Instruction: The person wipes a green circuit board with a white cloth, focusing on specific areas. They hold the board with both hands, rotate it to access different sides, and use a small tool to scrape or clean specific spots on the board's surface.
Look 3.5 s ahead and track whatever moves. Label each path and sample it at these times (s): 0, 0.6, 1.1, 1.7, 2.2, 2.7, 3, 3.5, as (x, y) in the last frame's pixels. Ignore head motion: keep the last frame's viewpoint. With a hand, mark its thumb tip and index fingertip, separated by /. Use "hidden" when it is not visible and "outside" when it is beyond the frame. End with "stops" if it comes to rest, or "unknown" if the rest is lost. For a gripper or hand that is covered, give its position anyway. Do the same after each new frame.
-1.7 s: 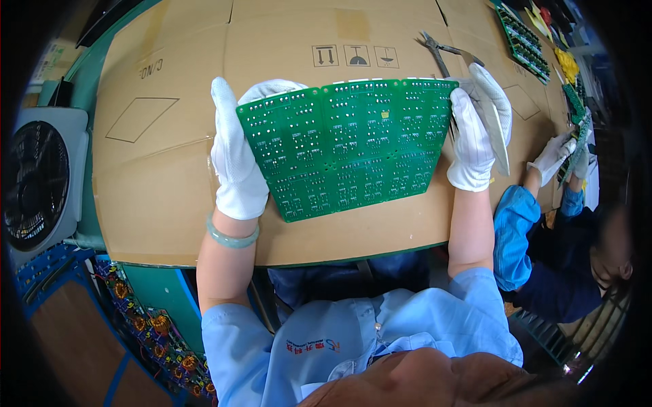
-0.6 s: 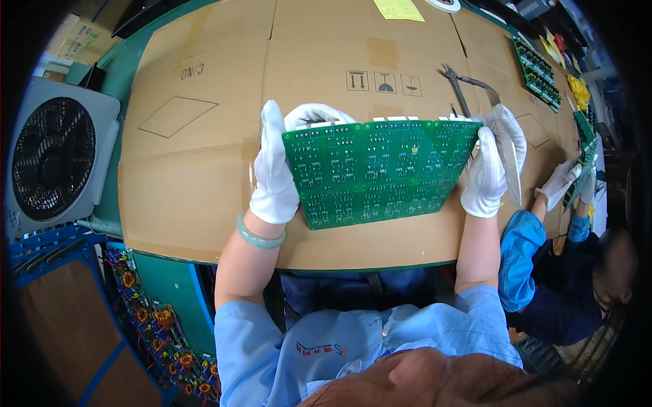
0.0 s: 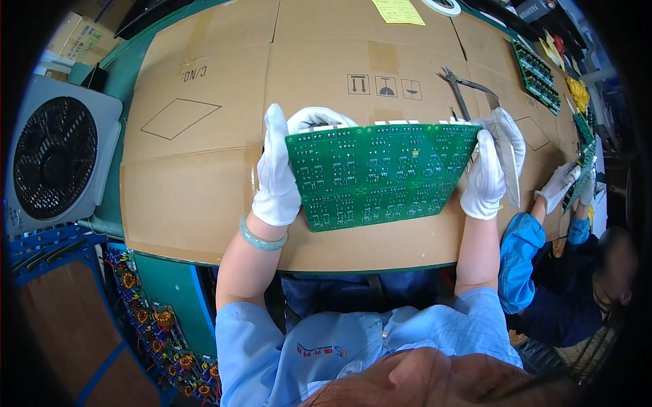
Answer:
green circuit board panel: (383, 184) (379, 176) (372, 174) (367, 174) (374, 174) stops
scraper blade with white wrapped handle: (507, 153) (495, 144) (479, 138) (478, 137) (484, 135) stops
left hand: (265, 105)/(340, 128) (268, 98)/(339, 118) (268, 94)/(331, 106) (307, 120)/(308, 114) (318, 141)/(292, 96) (296, 106)/(314, 102) (276, 99)/(323, 107) (277, 98)/(330, 111)
right hand: (480, 133)/(495, 112) (465, 122)/(481, 101) (449, 120)/(458, 96) (442, 126)/(453, 99) (449, 125)/(460, 98) stops

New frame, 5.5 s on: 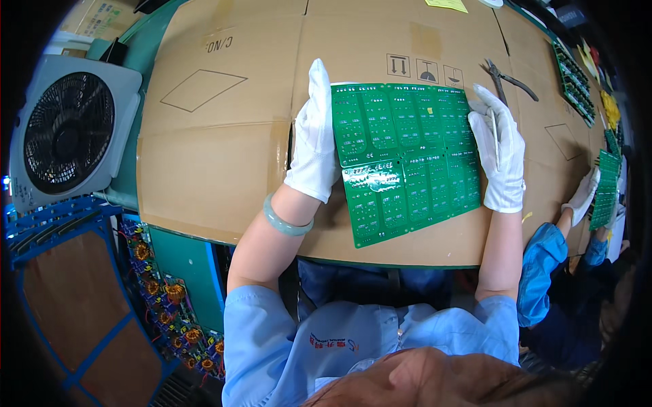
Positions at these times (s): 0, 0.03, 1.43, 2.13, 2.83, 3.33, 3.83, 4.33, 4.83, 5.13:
green circuit board panel: (413, 160) (413, 160) (428, 148) (451, 139) (442, 138) (443, 139) (441, 139) (442, 138) (454, 147) (454, 149)
scraper blade with white wrapped handle: (495, 134) (495, 134) (530, 150) (546, 146) (548, 148) (548, 148) (546, 148) (544, 147) (547, 177) (548, 184)
left hand: (316, 72)/(359, 86) (317, 71)/(360, 87) (315, 68)/(365, 78) (369, 120)/(381, 102) (343, 98)/(380, 92) (343, 100)/(382, 89) (345, 104)/(384, 90) (349, 105)/(385, 88) (351, 120)/(383, 103) (346, 124)/(380, 103)
right hand: (477, 118)/(481, 92) (477, 118)/(481, 92) (508, 119)/(527, 104) (529, 119)/(542, 101) (533, 128)/(541, 104) (531, 128)/(542, 104) (527, 126)/(540, 103) (526, 125)/(541, 105) (536, 147)/(560, 139) (539, 155)/(563, 150)

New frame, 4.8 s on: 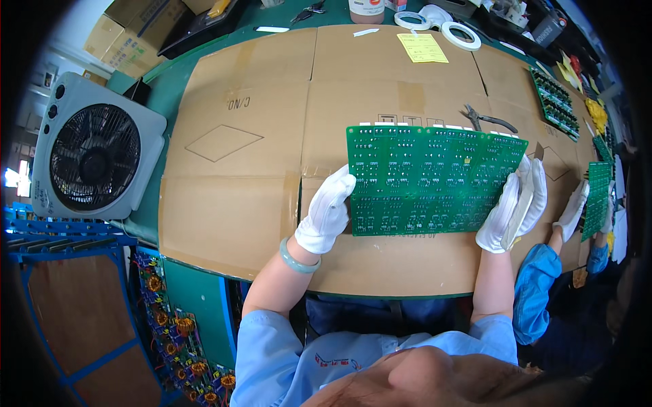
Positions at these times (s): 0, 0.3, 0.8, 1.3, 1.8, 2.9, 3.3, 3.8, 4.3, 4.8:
left hand: (349, 176)/(375, 160) (346, 179)/(373, 160) (342, 180)/(370, 157) (344, 181)/(359, 164) (325, 171)/(354, 158) (318, 164)/(344, 152) (316, 172)/(341, 159) (313, 173)/(336, 161) (316, 165)/(339, 154) (316, 160)/(340, 151)
right hand: (512, 177)/(532, 164) (514, 183)/(534, 174) (514, 187)/(528, 180) (510, 187)/(526, 181) (505, 185)/(527, 176) (506, 186)/(530, 165) (504, 195)/(529, 179) (504, 199)/(529, 177) (503, 190)/(530, 169) (503, 185)/(529, 160)

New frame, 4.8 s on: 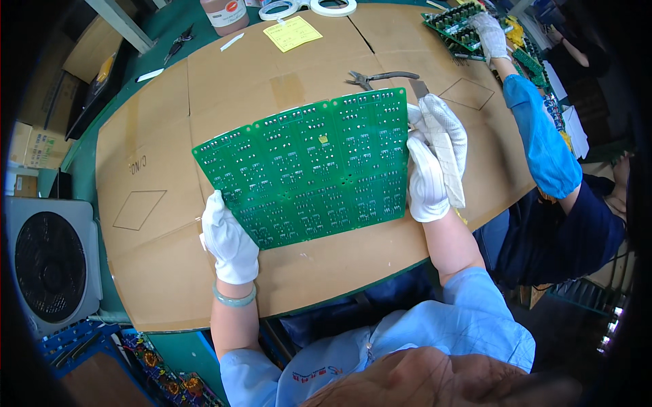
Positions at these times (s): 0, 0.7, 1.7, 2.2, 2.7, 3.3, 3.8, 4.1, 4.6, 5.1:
scraper blade with white wrapped handle: (443, 144) (443, 142) (442, 127) (438, 122) (438, 123) (447, 134) (438, 131) (436, 130) (431, 126) (424, 120)
left hand: (211, 197)/(230, 178) (214, 192)/(234, 170) (224, 193)/(254, 168) (234, 193)/(260, 165) (232, 193)/(259, 167) (230, 190)/(255, 168) (229, 190)/(252, 165) (227, 190)/(251, 165) (231, 192)/(255, 168) (234, 187)/(260, 165)
right hand: (408, 143)/(429, 104) (410, 138)/(428, 98) (414, 121)/(426, 87) (412, 115)/(420, 82) (410, 117)/(422, 83) (419, 122)/(438, 92) (410, 118)/(423, 86) (408, 117)/(420, 84) (402, 115)/(409, 84) (398, 115)/(400, 88)

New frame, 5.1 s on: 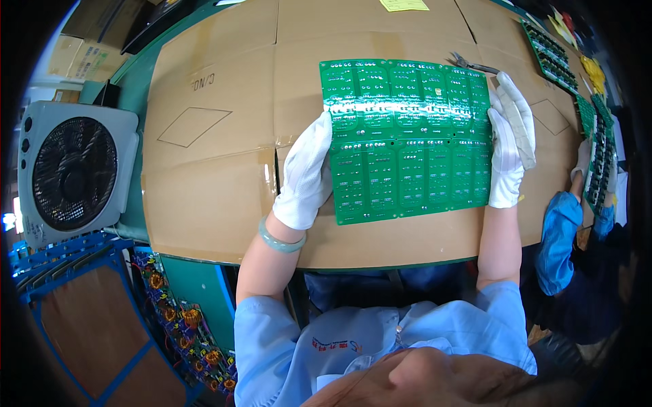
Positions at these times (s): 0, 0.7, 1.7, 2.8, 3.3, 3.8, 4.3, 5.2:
scraper blade with white wrapped handle: (515, 123) (505, 116) (526, 139) stops
left hand: (323, 121)/(354, 108) (334, 129)/(347, 109) (339, 140)/(359, 111) (326, 134)/(352, 110) (321, 134)/(347, 112) (310, 128)/(339, 108) (300, 126)/(327, 106) (290, 121)/(320, 98)
right hand: (494, 109)/(502, 85) (485, 107)/(488, 83) (507, 114)/(527, 92) (505, 112)/(521, 89) (505, 113)/(521, 91) (504, 115)/(524, 94) (501, 118)/(520, 94) (504, 124)/(517, 90)

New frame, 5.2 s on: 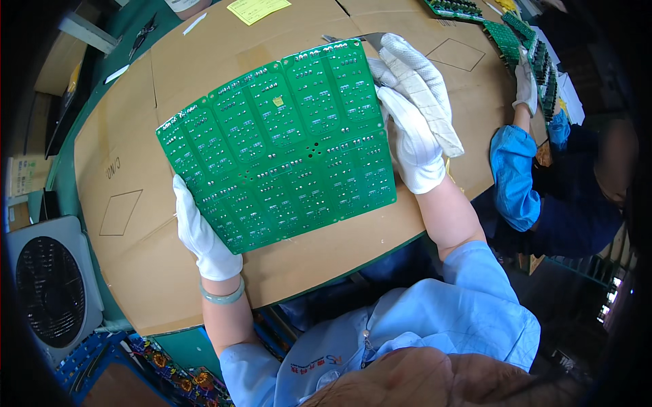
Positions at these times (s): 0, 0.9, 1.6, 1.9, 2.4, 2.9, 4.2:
green circuit board panel: (282, 158) (274, 155) (269, 159) (272, 158) (269, 157) (270, 154) (268, 161)
scraper blade with white wrapped handle: (423, 100) (389, 91) (358, 98) (369, 92) (353, 111) (343, 152) (341, 158)
left hand: (177, 191)/(195, 156) (185, 183)/(207, 150) (187, 170)/(215, 146) (189, 168)/(216, 146) (191, 166)/(218, 140) (192, 165)/(220, 143) (193, 169)/(221, 145)
right hand: (387, 94)/(393, 47) (357, 92)/(353, 55) (337, 97)/(326, 75) (341, 86)/(336, 69) (346, 106)/(318, 89) (323, 178)/(308, 161) (322, 182)/(307, 165)

